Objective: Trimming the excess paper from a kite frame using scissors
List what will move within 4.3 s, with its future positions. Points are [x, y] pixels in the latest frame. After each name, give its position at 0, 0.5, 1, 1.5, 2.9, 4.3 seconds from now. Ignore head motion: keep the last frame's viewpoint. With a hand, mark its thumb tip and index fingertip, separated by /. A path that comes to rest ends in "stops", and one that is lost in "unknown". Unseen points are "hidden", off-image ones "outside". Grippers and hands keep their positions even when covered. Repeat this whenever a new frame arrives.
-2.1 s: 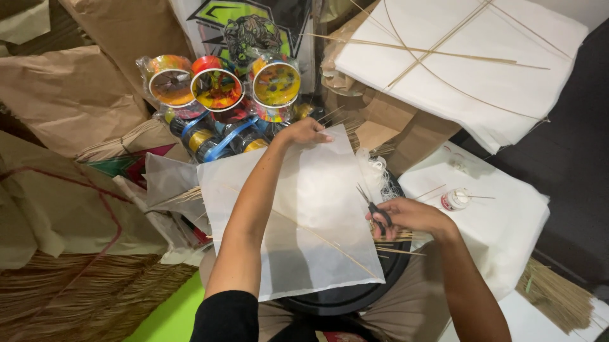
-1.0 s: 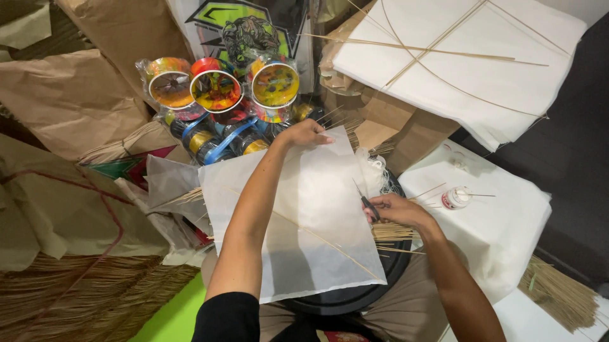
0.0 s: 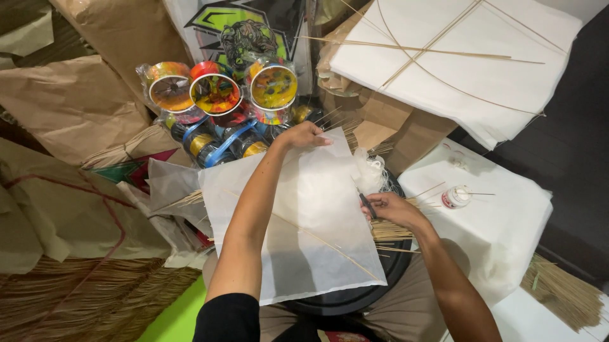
black-handled scissors: [365, 201] [363, 201] [363, 199] [362, 197] [358, 189] [356, 186]
right hand: [362, 212]/[359, 206] [361, 211]/[358, 207] [359, 209]/[356, 204] [356, 207]/[354, 203] [355, 200]/[353, 196] [352, 196]/[351, 189]

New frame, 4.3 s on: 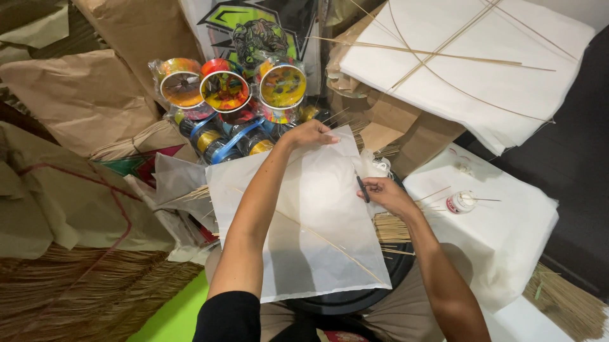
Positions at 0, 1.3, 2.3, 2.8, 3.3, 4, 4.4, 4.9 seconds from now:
white paper kite with bamboo frame: [297, 216] [297, 218] [297, 220] [298, 223] [297, 223] [297, 225] stops
black-handled scissors: [362, 185] [361, 180] [359, 174] [358, 172] [358, 171] [357, 168] stops
left hand: [335, 140]/[332, 142] [337, 145]/[335, 145] [339, 146]/[337, 147] [338, 148]/[337, 149] [339, 148]/[338, 148] [338, 151]/[338, 150] stops
right hand: [357, 196]/[356, 189] [357, 189]/[354, 182] [355, 183]/[352, 177] [354, 181]/[351, 176] [353, 179]/[351, 174] [353, 177]/[350, 171] [353, 174]/[350, 169] [355, 172]/[353, 168]

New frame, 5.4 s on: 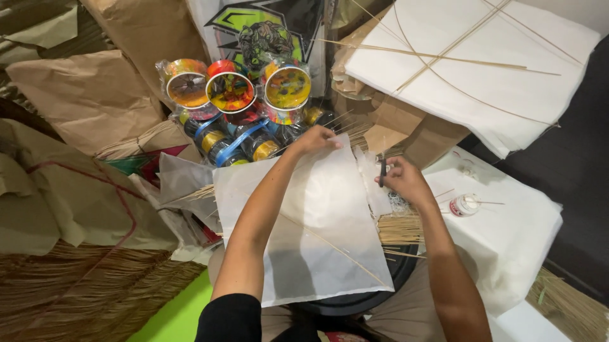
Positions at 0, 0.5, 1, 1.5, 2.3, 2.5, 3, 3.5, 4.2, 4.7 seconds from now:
black-handled scissors: [383, 169] [389, 174] [384, 178] [383, 176] [389, 184] stops
thin glue applicator stick: [490, 202] [490, 202] [490, 202] [490, 202] [490, 202] [490, 202] [490, 202] [490, 202] [499, 203] [509, 212]
left hand: [340, 148]/[338, 143] [336, 131]/[336, 125] [344, 151]/[345, 156] [362, 193]/[361, 193] [400, 231]/[393, 229] [406, 229]/[401, 230] [411, 236]/[406, 234] [404, 228]/[399, 226] [405, 227]/[399, 224] [380, 222]/[379, 217]
right hand: [376, 181]/[384, 165] [391, 191]/[394, 178] [387, 192]/[393, 181] [391, 188]/[391, 181] [408, 222]/[409, 219] [416, 222]/[418, 220] [470, 213]/[467, 217] [501, 207]/[495, 212] [520, 203]/[524, 201] [527, 225]/[524, 217]

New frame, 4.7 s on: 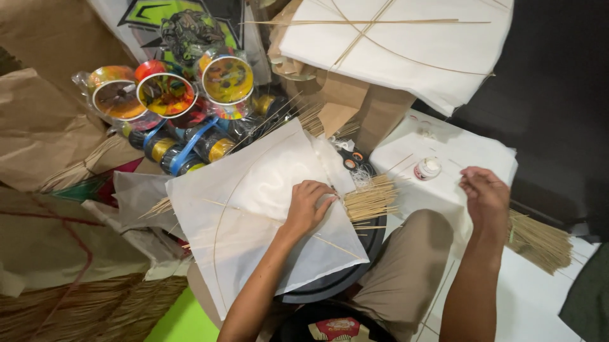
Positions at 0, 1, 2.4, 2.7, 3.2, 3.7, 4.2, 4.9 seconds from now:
white paper kite with bamboo frame: [264, 212] [264, 222] [265, 230] [265, 229] [263, 230] stops
thin glue applicator stick: [459, 166] [320, 146] [313, 139] [318, 143] [317, 141] [317, 142] [319, 150] [321, 148]
left hand: [335, 200]/[334, 195] [289, 139]/[286, 137] [291, 144]/[291, 143] [291, 144]/[290, 144] [291, 144]/[290, 144] [290, 144]/[290, 145] [290, 144]/[290, 144] [285, 144]/[285, 144]
right hand: [472, 176]/[469, 169] [342, 142]/[340, 140] [329, 136]/[328, 133] [334, 137]/[333, 135] [334, 136]/[332, 133] [333, 139]/[331, 136] [331, 146]/[330, 145] [331, 154]/[329, 152]

